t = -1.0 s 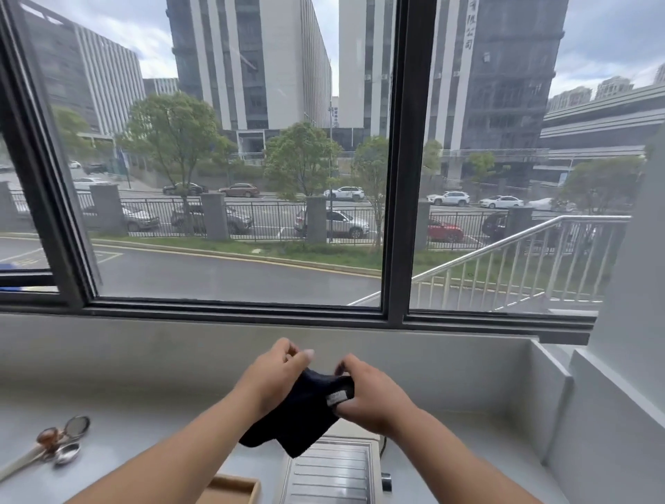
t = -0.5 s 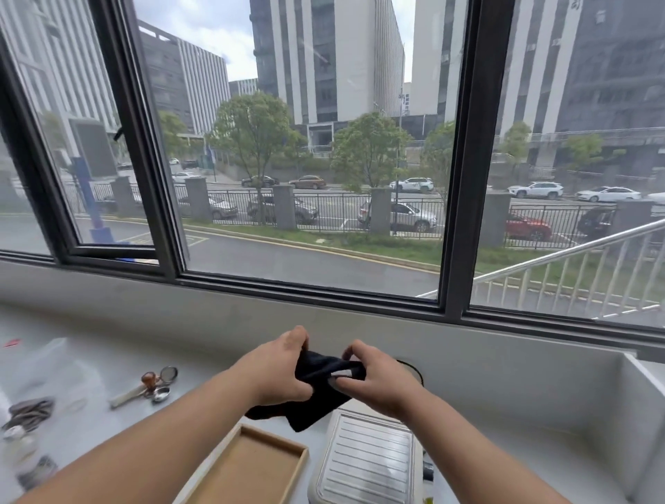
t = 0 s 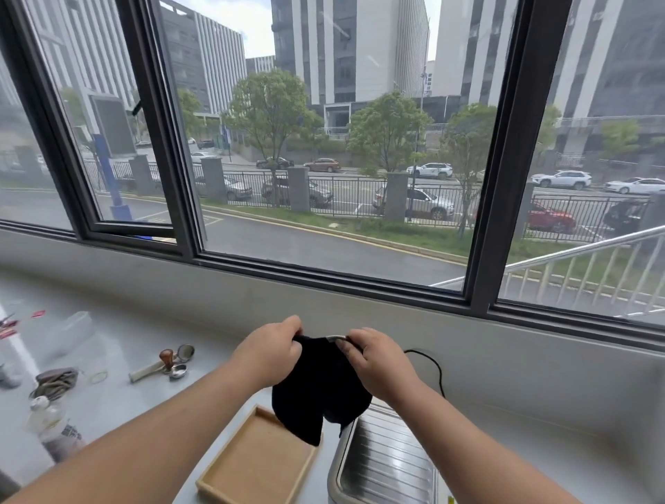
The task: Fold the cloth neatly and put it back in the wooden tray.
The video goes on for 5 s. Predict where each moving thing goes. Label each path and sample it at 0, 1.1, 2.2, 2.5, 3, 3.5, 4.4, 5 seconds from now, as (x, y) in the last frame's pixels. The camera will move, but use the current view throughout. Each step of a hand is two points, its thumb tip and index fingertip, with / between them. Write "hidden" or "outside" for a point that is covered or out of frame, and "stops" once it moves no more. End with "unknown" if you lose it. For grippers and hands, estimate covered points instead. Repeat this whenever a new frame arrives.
black cloth: (318, 385) (279, 329) (264, 321) (267, 333) (273, 326) (269, 315) (259, 332) (268, 326)
left hand: (289, 340)/(293, 340) (253, 287)/(248, 305) (252, 283)/(257, 303) (245, 314)/(249, 302) (236, 310)/(242, 305) (236, 298)/(230, 301) (262, 301)/(258, 305) (256, 318)/(260, 299)
right hand: (338, 341)/(355, 357) (308, 312)/(306, 316) (302, 285)/(293, 302) (295, 322)/(318, 300) (309, 310)/(311, 288) (316, 308)/(319, 314) (262, 308)/(268, 309) (280, 314)/(272, 303)

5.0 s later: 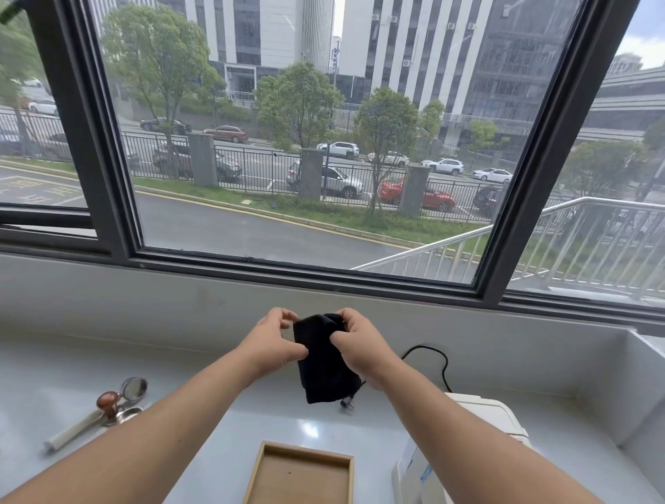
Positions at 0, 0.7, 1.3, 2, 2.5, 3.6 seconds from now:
black cloth: (324, 360) (321, 341) (313, 371) (302, 444) (290, 473) (282, 492)
left hand: (306, 352)/(298, 322) (307, 326)/(306, 320) (290, 360)/(294, 352) (279, 431)/(285, 420) (272, 460)/(270, 454) (263, 473)/(258, 464)
right hand: (339, 341)/(324, 329) (344, 315)/(333, 306) (340, 365)/(335, 349) (329, 442)/(328, 421) (315, 474)/(318, 450) (315, 487)/(315, 465)

